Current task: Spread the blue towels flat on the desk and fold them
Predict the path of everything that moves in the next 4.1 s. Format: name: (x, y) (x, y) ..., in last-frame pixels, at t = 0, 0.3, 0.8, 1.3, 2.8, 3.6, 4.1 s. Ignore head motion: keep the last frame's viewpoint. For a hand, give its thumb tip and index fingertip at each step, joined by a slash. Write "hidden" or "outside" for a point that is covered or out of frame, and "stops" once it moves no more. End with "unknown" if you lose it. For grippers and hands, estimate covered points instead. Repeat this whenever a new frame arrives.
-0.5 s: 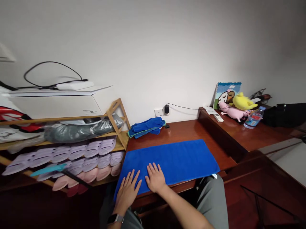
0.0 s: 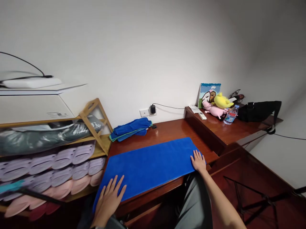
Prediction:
left hand: (122, 189)/(121, 178) (121, 176)/(121, 170) (123, 168)/(121, 160) (122, 167)/(119, 159) (115, 162)/(112, 157) (116, 177)/(117, 168) (123, 163)/(119, 156)
right hand: (191, 156)/(194, 151) (183, 153)/(184, 148) (155, 153)/(156, 147) (185, 141)/(188, 137) (180, 142)/(183, 137) (151, 163)/(150, 156) (168, 146)/(170, 141)

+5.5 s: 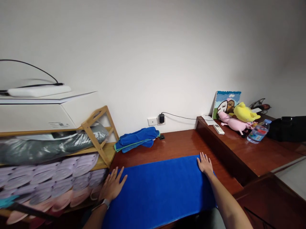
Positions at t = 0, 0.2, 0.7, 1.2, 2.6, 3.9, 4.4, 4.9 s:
blue towel with white tag: (163, 190) (163, 190) (163, 190) (163, 190) (163, 190) hidden (165, 180) (160, 187)
left hand: (125, 176)/(122, 168) (126, 176)/(122, 168) (126, 176)/(122, 168) (121, 189)/(120, 178) (130, 208)/(130, 194) (184, 198)/(186, 192) unknown
right hand: (198, 158)/(201, 153) (197, 158)/(200, 153) (197, 158)/(200, 153) (193, 165)/(193, 157) (209, 177)/(208, 169) unknown

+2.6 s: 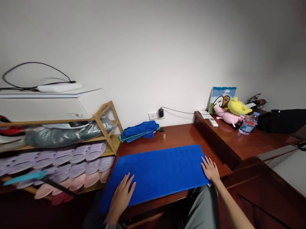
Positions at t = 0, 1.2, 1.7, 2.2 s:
blue towel with white tag: (159, 172) hidden (162, 165) (157, 168)
left hand: (133, 184)/(133, 175) (178, 177)/(180, 174) unknown

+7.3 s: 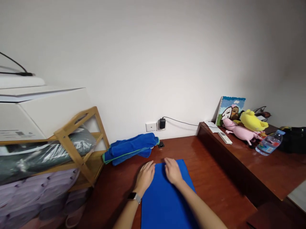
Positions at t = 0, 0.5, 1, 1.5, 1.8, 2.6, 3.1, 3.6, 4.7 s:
left hand: (152, 167)/(155, 163) (155, 171)/(154, 162) (159, 171)/(160, 161) (160, 179)/(157, 169) (160, 179)/(157, 169) (159, 193)/(156, 180) (167, 223)/(168, 204) outside/(148, 219) (152, 217)/(144, 201)
right hand: (167, 166)/(164, 159) (179, 161)/(181, 155) (171, 166)/(171, 157) (173, 171)/(173, 163) (182, 167)/(183, 160) (183, 184)/(182, 173) (167, 215)/(165, 198) (195, 211)/(193, 194) (190, 200)/(191, 186)

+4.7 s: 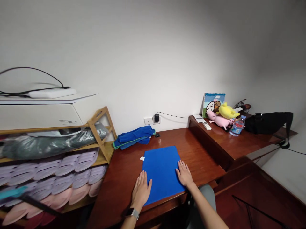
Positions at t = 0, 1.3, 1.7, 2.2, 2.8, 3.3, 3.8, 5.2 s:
left hand: (150, 180)/(144, 173) (155, 157)/(154, 152) (153, 157)/(150, 152) (152, 158)/(151, 153) (153, 157)/(149, 152) (153, 157)/(150, 152) (153, 158)/(154, 153) (157, 177)/(153, 169)
right hand: (177, 169)/(179, 162) (157, 154)/(158, 149) (172, 150)/(174, 146) (153, 156)/(153, 151) (168, 149)/(169, 144) (165, 152)/(166, 147) (168, 152)/(168, 147) (171, 167)/(172, 160)

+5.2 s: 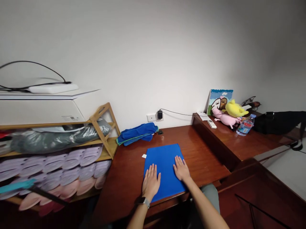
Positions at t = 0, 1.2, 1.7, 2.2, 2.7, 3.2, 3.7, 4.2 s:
left hand: (159, 173)/(156, 164) (148, 181)/(146, 171) (156, 168)/(154, 161) (154, 158)/(153, 152) (153, 155)/(151, 150) (160, 165)/(161, 156) (157, 158)/(155, 152) (156, 160)/(154, 152)
right hand: (174, 164)/(174, 157) (174, 168)/(175, 160) (170, 159)/(172, 153) (173, 150)/(174, 145) (172, 150)/(174, 145) (165, 162)/(165, 155) (164, 154)/(165, 148) (170, 154)/(171, 148)

